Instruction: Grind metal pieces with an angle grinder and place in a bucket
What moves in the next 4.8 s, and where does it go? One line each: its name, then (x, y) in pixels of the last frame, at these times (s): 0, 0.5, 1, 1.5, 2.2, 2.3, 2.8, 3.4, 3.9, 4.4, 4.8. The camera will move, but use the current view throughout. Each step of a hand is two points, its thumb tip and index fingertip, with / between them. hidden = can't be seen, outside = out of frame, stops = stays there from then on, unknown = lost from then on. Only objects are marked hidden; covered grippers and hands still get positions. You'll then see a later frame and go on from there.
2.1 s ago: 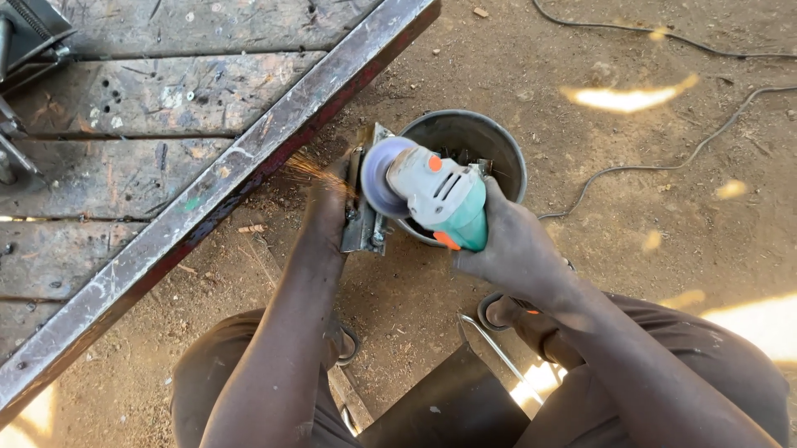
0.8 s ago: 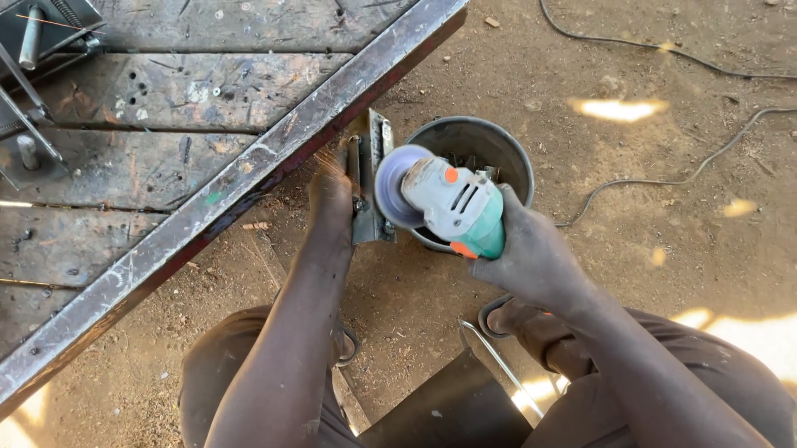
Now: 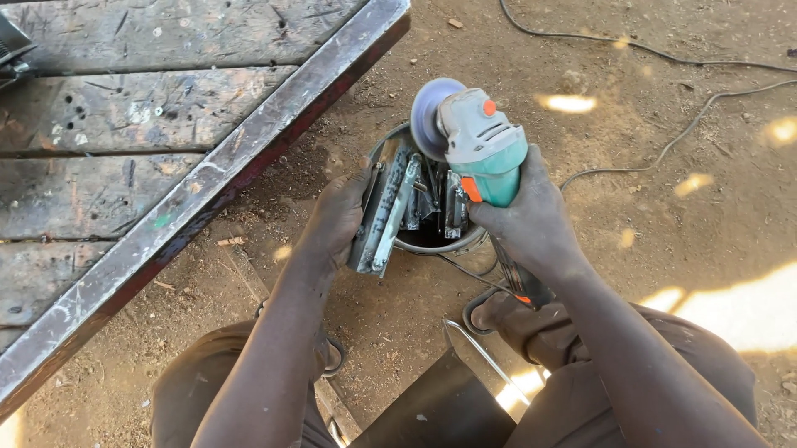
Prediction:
teal and grey angle grinder: (491, 169) (485, 176) (477, 182) (474, 181) (449, 219) (445, 224) (438, 256) (430, 265) (426, 274) (433, 258) (463, 233)
welded steel bracket with pins: (386, 209) (375, 215) (375, 225) (377, 229) (354, 181) (348, 177) (319, 171) (327, 160) (315, 169) (307, 173) (313, 178)
left hand: (370, 158)/(390, 189) (365, 160)/(377, 188) (372, 170)/(383, 195) (380, 168)/(390, 191) (328, 149)/(351, 166) (322, 144)/(347, 158) (296, 166)/(315, 168) (304, 165)/(317, 163) (295, 160)/(303, 156) (285, 151)/(290, 146) (282, 147)/(283, 141)
right hand: (464, 204)/(501, 164) (480, 217)/(506, 168) (478, 220)/(498, 168) (473, 220)/(496, 166) (451, 261)/(468, 207) (451, 270)/(464, 215) (438, 316)/(438, 258) (416, 301)/(408, 254) (412, 311)/(406, 268) (422, 298)/(418, 243) (448, 272)/(457, 234)

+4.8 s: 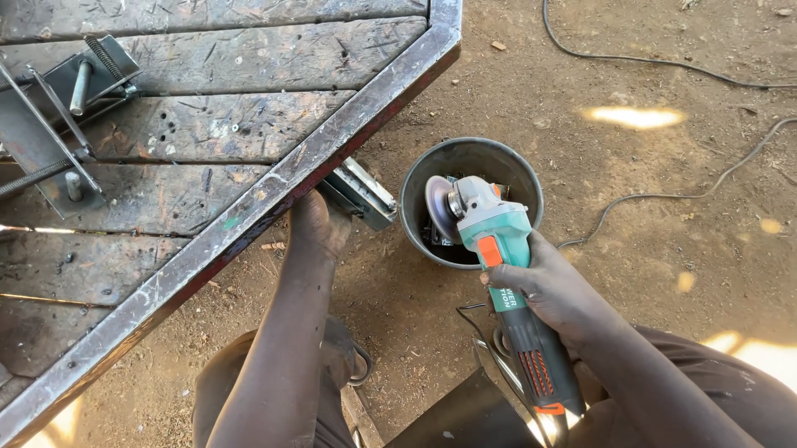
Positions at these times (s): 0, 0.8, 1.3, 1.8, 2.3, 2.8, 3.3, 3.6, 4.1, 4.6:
teal and grey angle grinder: (501, 251) (501, 252) (503, 251) (502, 251) (505, 249) (516, 236) (487, 238) (485, 241) (481, 246) (491, 235)
welded steel bracket with pins: (357, 190) (388, 156) (401, 160) (401, 161) (401, 161) (389, 169) (382, 187) stops
left hand: (332, 161)/(333, 156) (359, 159)/(349, 142) (385, 170)/(383, 167) (381, 176)/(380, 176) (388, 166)/(386, 168) (346, 157)/(348, 160) (363, 169)/(360, 181) (365, 174)/(361, 185) (357, 176)/(358, 186) (359, 178)/(359, 190)
right hand: (484, 288)/(494, 252) (475, 287)/(488, 252) (487, 275)/(495, 242) (478, 281)/(489, 242) (479, 285)/(491, 243) (502, 264)/(523, 223) (489, 280)/(513, 241) (487, 282)/(509, 248) (482, 287)/(506, 248) (496, 278)/(518, 236)

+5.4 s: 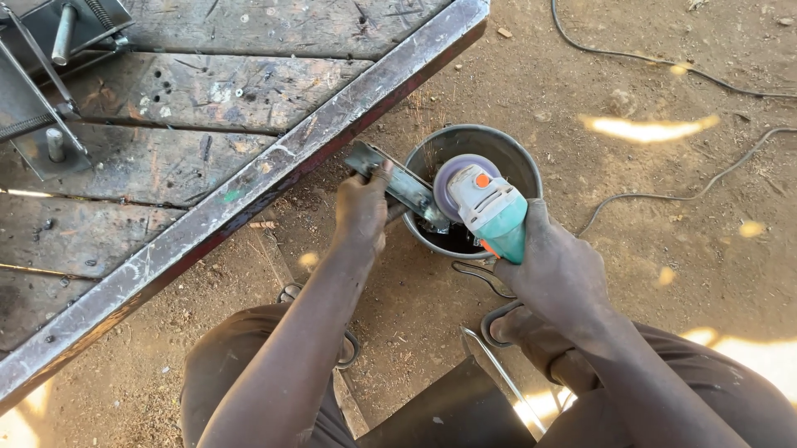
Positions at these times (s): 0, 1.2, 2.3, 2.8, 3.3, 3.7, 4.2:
teal and grey angle grinder: (497, 224) (536, 205) (531, 195) (535, 196) (533, 196) (546, 188) (512, 218)
welded steel bracket with pins: (398, 183) (378, 182) (446, 236) (441, 204) (443, 199) (444, 208) (429, 184)
left hand: (387, 163)/(382, 173) (369, 150)/(369, 159) (470, 226)/(471, 201) (434, 171)/(453, 168) (404, 150)/(464, 166) (402, 157)/(463, 180) (362, 138)/(450, 148)
right hand: (502, 266)/(525, 224) (522, 244)/(551, 208) (521, 234)/(555, 195) (519, 233)/(557, 202) (517, 233)/(558, 201) (529, 228)/(567, 194) (510, 264)/(534, 217)

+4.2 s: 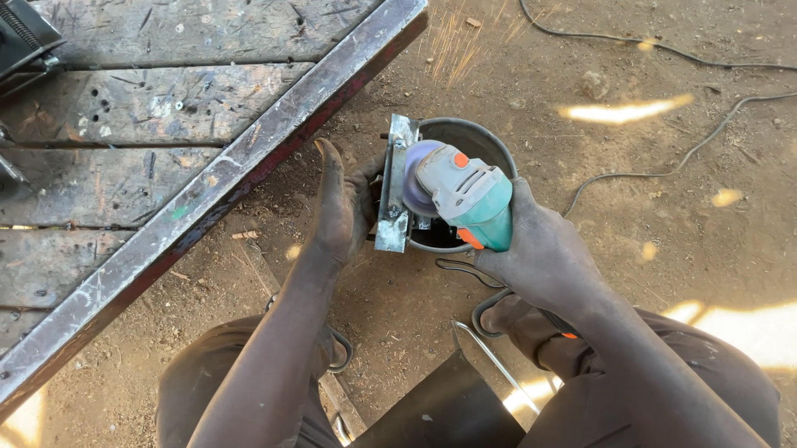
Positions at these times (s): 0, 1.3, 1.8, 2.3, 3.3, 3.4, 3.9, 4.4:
teal and grey angle grinder: (481, 212) (518, 194) (550, 179) (521, 181) (494, 207) (478, 218) (447, 238) (447, 238)
welded steel bracket with pins: (396, 184) (379, 204) (161, 134) (123, 185) (344, 197) (346, 187) (342, 190) (354, 194)
left hand: (321, 143)/(415, 146) (384, 196)/(391, 193) (102, 147)/(116, 138) (147, 216)/(33, 177) (305, 156)/(345, 172) (305, 159)/(334, 158) (318, 145)/(351, 148) (336, 152)/(358, 169)
right hand: (482, 258)/(503, 209) (502, 225)/(527, 185) (516, 198)/(538, 162) (491, 202)/(507, 163) (467, 233)/(483, 194) (453, 251)/(468, 206) (436, 280)/(443, 217) (422, 281)/(443, 210)

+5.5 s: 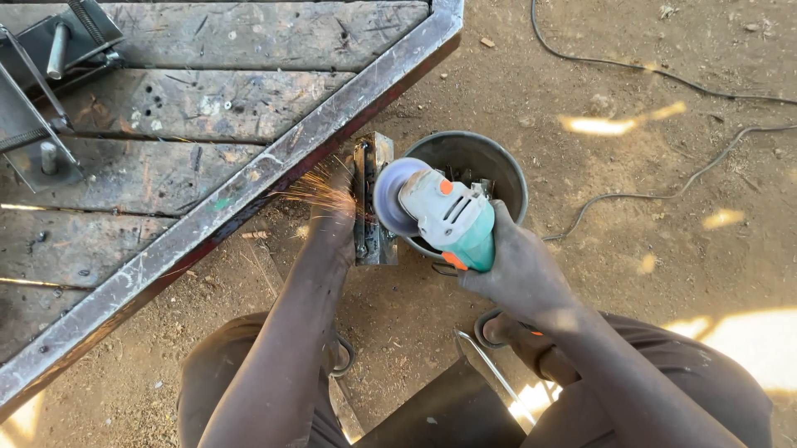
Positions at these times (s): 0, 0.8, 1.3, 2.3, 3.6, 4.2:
teal and grey angle grinder: (463, 235) (473, 224) (493, 212) (505, 193) (474, 256) (469, 264)
welded steel bracket with pins: (374, 200) (381, 206) (388, 207) (395, 216) (355, 190) (353, 184)
left hand: (349, 172)/(369, 181) (346, 175)/(370, 186) (372, 171)/(393, 183) (402, 152)/(406, 181) (348, 150)/(368, 171) (333, 148)/(349, 168)
right hand: (459, 273)/(481, 214) (457, 268)/(480, 205) (468, 250)/(492, 193) (488, 230)/(521, 190) (479, 298)/(488, 250) (482, 313)/(459, 247)

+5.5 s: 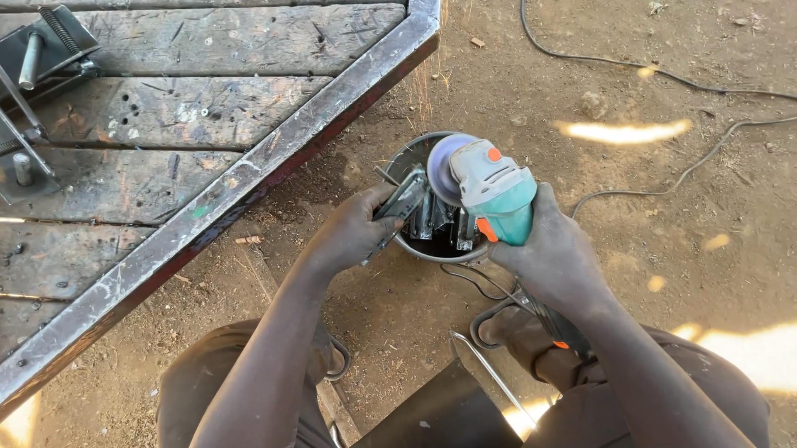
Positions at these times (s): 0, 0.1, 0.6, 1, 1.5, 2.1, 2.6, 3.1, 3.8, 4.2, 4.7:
teal and grey angle grinder: (506, 208) (506, 206) (501, 210) (497, 215) (507, 205) (501, 220) (514, 221) (523, 219) (593, 185) (566, 177) (526, 199)
welded steel bracket with pins: (396, 209) (401, 208) (394, 222) (386, 219) (383, 196) (392, 196) (382, 171) (385, 201) (448, 203) (461, 209) (461, 209)
left hand: (402, 222)/(409, 194) (406, 226)/(411, 201) (399, 240)/(404, 209) (392, 231)/(399, 202) (387, 212)/(396, 184) (387, 209)/(400, 189) (379, 199)/(389, 174) (397, 207)/(399, 191) (437, 194)/(402, 195) (414, 243)/(404, 234) (22, 77)/outside
right hand: (488, 249)/(525, 207) (488, 248)/(521, 204) (494, 252)/(526, 209) (497, 251)/(524, 206) (488, 248)/(527, 204) (492, 257)/(504, 211) (493, 251)/(501, 210) (494, 236)/(507, 206) (583, 177)/(568, 183) (561, 162)/(543, 158) (524, 174)/(511, 168)

